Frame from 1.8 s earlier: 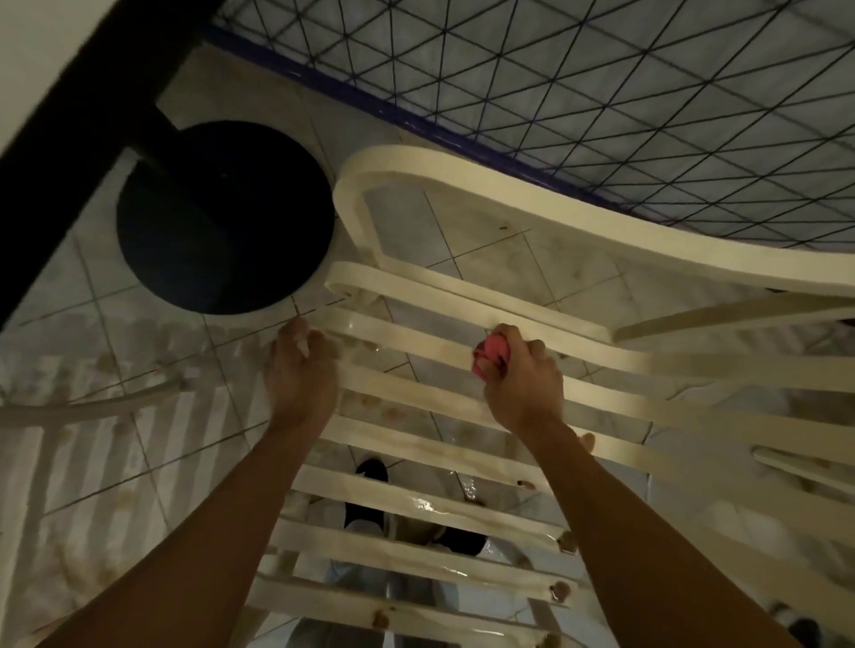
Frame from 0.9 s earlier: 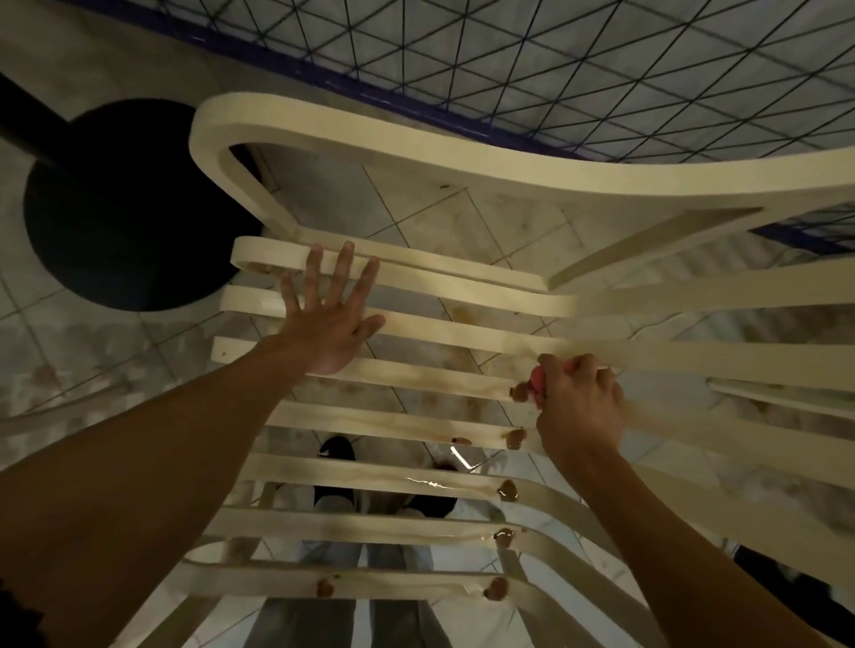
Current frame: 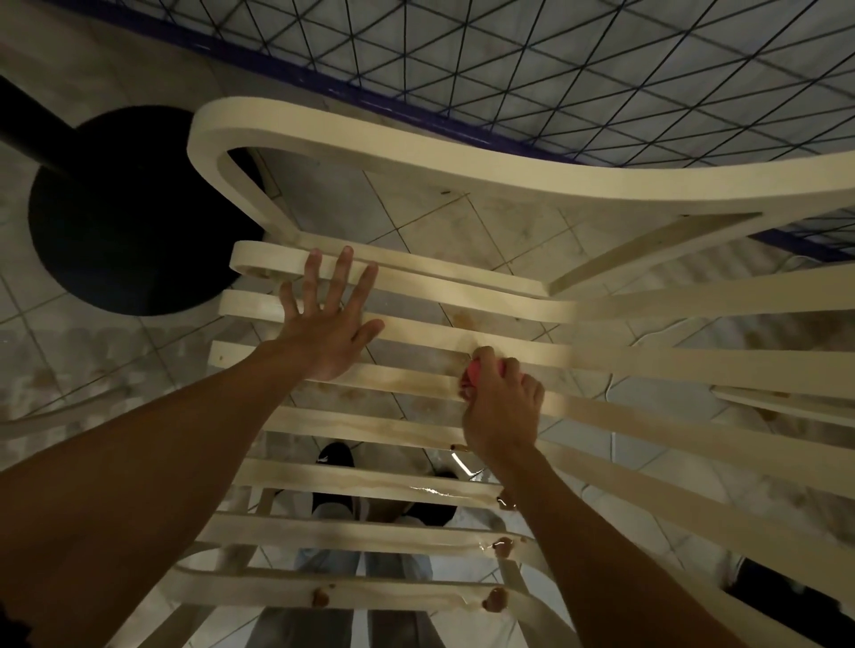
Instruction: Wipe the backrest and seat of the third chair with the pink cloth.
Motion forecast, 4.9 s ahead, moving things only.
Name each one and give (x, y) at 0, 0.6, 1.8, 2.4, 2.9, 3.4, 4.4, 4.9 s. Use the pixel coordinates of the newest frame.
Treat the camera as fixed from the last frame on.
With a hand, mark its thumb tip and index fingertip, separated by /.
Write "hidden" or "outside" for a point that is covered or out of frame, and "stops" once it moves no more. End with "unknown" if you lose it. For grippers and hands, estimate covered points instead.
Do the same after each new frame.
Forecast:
pink cloth: (473, 375) (514, 382) (496, 386) (429, 381) (491, 385) (381, 375) (480, 380) (443, 389)
left hand: (380, 320)/(367, 264) (378, 320)/(365, 263) (379, 320)/(366, 263) (381, 320)/(368, 263) (381, 321)/(369, 264) (380, 320)/(367, 264) (427, 344)/(434, 343) (416, 368)/(426, 374)
right hand: (469, 397)/(478, 354) (506, 415)/(524, 363) (503, 403)/(507, 363) (429, 406)/(439, 359) (489, 400)/(496, 362) (383, 406)/(388, 354) (491, 383)/(499, 355) (444, 405)/(439, 375)

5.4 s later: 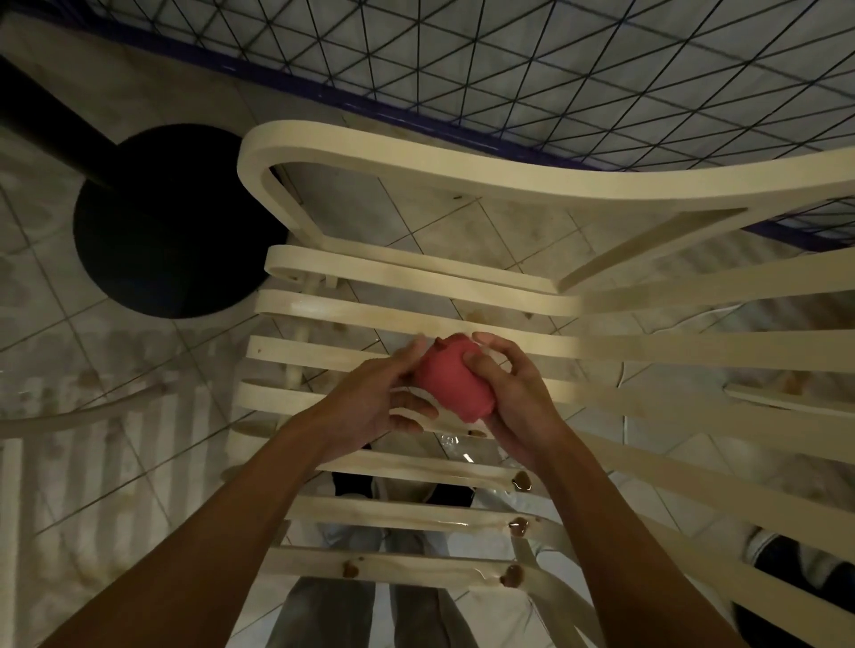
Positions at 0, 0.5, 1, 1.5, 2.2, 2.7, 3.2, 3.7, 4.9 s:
pink cloth: (456, 377) (471, 360) (427, 370) (412, 374) (363, 368) (403, 324) (394, 330) (316, 360) (418, 330)
left hand: (436, 348)/(445, 373) (367, 323)/(371, 291) (338, 319)/(348, 280) (334, 313)/(347, 280) (329, 312)/(336, 276) (252, 334)/(269, 333) (240, 340)/(240, 326) (232, 340)/(256, 337) (252, 325)/(259, 338)
right hand: (464, 353)/(470, 336) (459, 364)/(466, 342) (421, 380)/(420, 355) (428, 397)/(409, 367) (374, 384)/(350, 359) (396, 330)/(414, 300) (381, 345)/(394, 312) (312, 372)/(319, 340) (404, 340)/(422, 322)

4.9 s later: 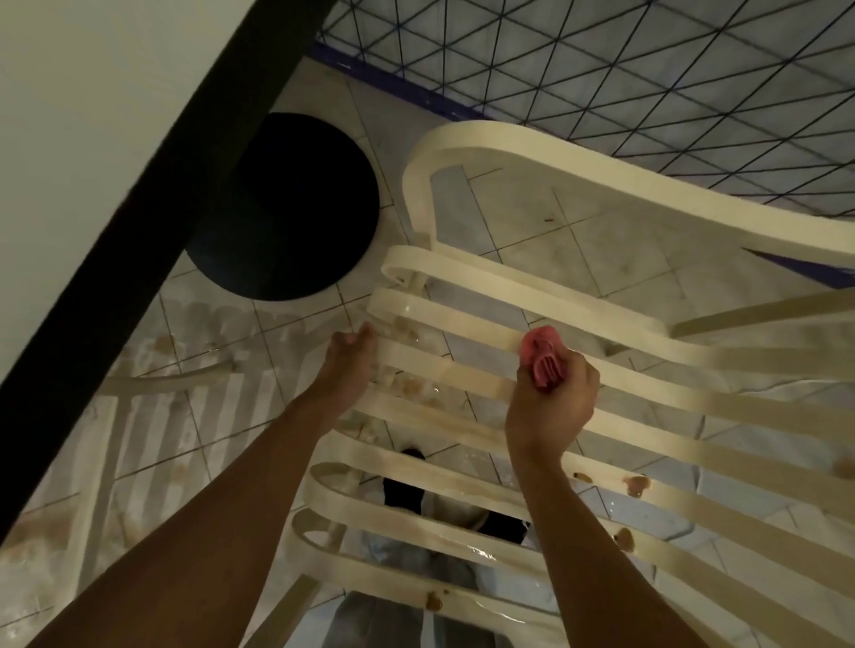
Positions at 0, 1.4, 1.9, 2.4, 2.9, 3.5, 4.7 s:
pink cloth: (542, 357) (707, 472) (640, 472) (578, 455) (632, 471) (536, 443) (550, 454)
left hand: (368, 323)/(364, 336) (525, 392)/(541, 341) (529, 392)/(538, 342) (530, 393)/(540, 344) (532, 394)/(540, 344) stops
right hand: (524, 365)/(547, 349) (687, 471)/(705, 437) (652, 508)/(646, 450) (575, 482)/(594, 429) (636, 493)/(649, 453) (527, 463)/(553, 420) (536, 473)/(561, 425)

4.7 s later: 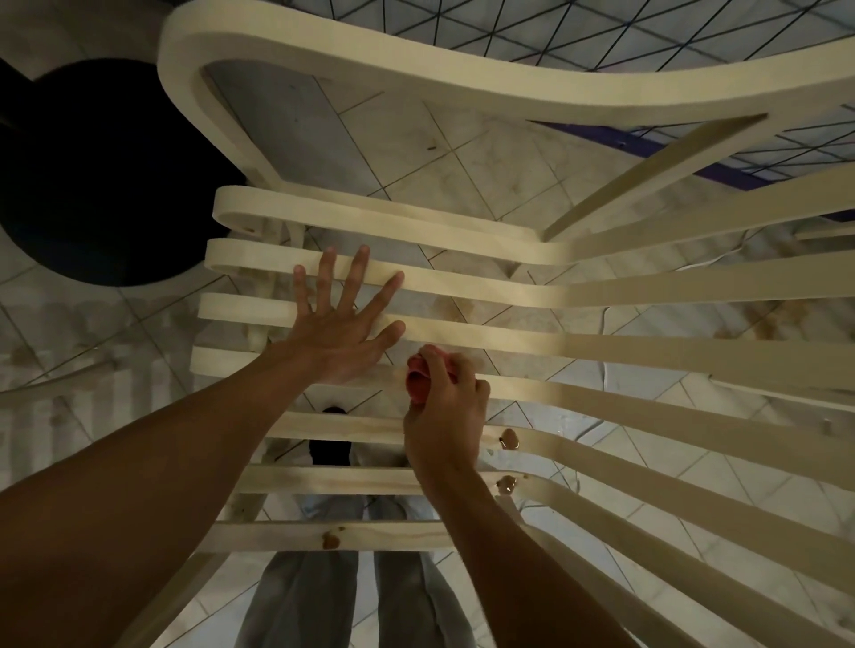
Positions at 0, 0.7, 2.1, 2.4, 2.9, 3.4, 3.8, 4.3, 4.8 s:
pink cloth: (422, 375) (464, 358) (448, 371) (510, 372) (477, 378) (364, 366) (433, 374) (397, 366) (326, 366)
left hand: (401, 324)/(395, 269) (477, 324)/(482, 338) (416, 318)/(418, 324) (325, 290)/(330, 269) (319, 311)/(322, 302) (323, 309)/(325, 298) (321, 308)/(323, 297) (204, 320)/(189, 300) (182, 348)/(209, 352)
right hand: (411, 396)/(429, 345) (472, 334)/(479, 334) (448, 370)/(464, 330) (493, 378)/(520, 362) (462, 386)/(472, 368) (354, 376)/(360, 351) (418, 386)/(421, 360) (380, 375)/(378, 357) (308, 370)/(308, 360)

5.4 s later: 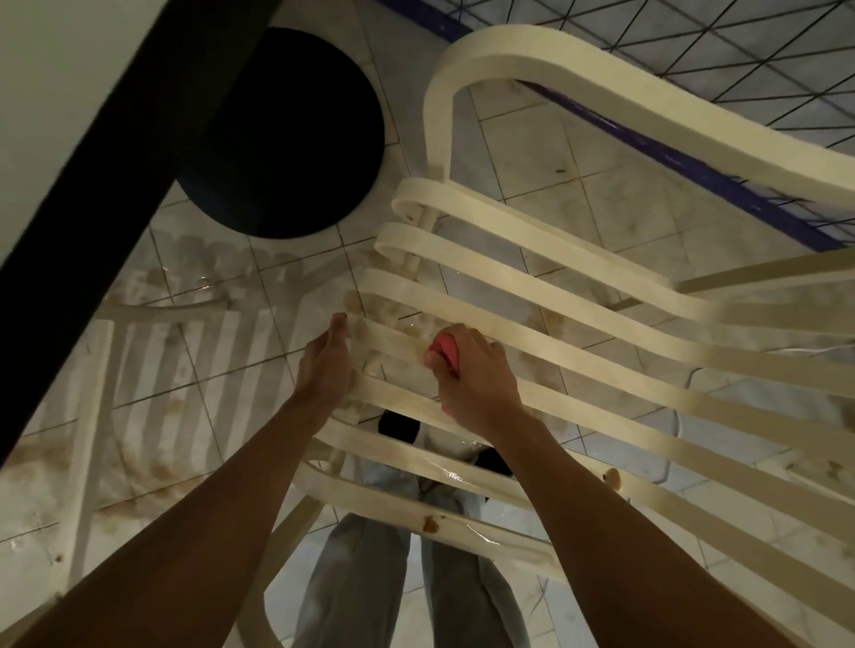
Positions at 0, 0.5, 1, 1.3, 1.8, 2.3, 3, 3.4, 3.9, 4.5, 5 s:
pink cloth: (445, 351) (362, 318) (452, 359) (433, 343) (475, 369) (606, 413) (616, 452) (603, 488) (592, 466) (574, 461) (608, 471)
left hand: (336, 312)/(357, 318) (321, 306)/(367, 319) (324, 309)/(359, 316) (324, 311)/(357, 317) (343, 292)/(354, 307) (510, 339)/(506, 284) (514, 363)/(515, 301) (513, 365)/(514, 302) (517, 364)/(513, 302) (518, 366)/(517, 302) (503, 368)/(511, 309)
right hand: (432, 353)/(435, 352) (349, 322)/(367, 307) (435, 352)/(443, 345) (417, 340)/(427, 336) (463, 370)/(468, 358) (587, 412)/(589, 408) (610, 468)/(629, 441) (602, 507)/(606, 464) (592, 502)/(584, 456) (573, 466)/(563, 450) (612, 478)/(617, 454)

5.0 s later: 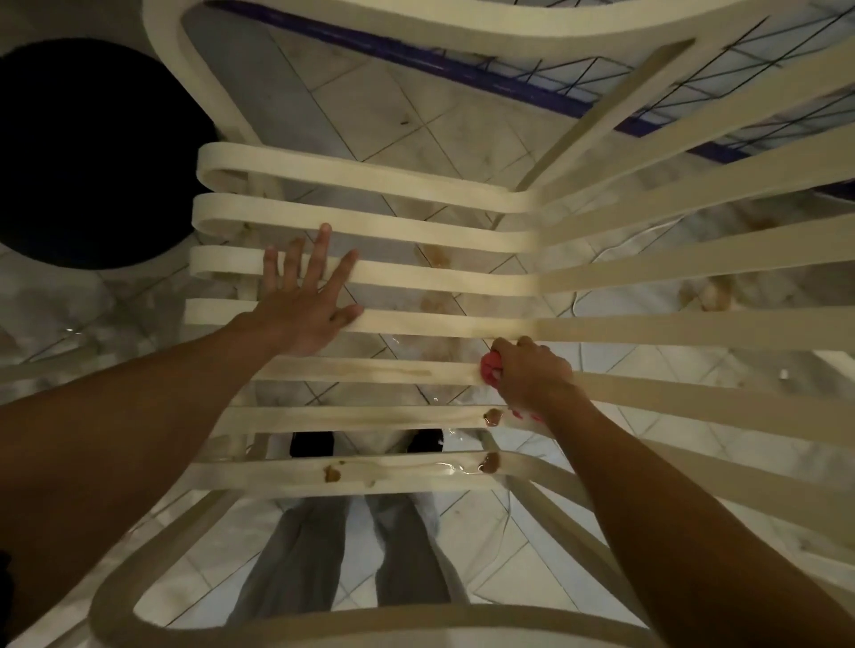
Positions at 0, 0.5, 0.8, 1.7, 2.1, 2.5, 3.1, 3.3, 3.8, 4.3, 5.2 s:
pink cloth: (492, 369) (460, 372) (390, 369) (447, 377) (398, 373) (467, 372) (355, 366) (366, 370) (476, 372) (363, 365) (308, 368)
left hand: (360, 304)/(352, 247) (362, 302)/(353, 245) (364, 300)/(354, 244) (361, 297)/(352, 242) (363, 297)/(353, 243) (362, 297)/(352, 243) (361, 294)/(351, 241) (361, 294)/(351, 241) (360, 294)/(352, 240) (346, 294)/(341, 246) (179, 344)/(192, 338)
right hand: (494, 373)/(496, 352) (465, 375)/(454, 370) (394, 373)/(384, 371) (441, 366)/(442, 369) (395, 376)/(390, 364) (459, 366)/(459, 358) (353, 363)/(355, 352) (361, 364)/(364, 352) (475, 362)/(480, 351) (359, 363)/(363, 356) (299, 369)/(305, 359)

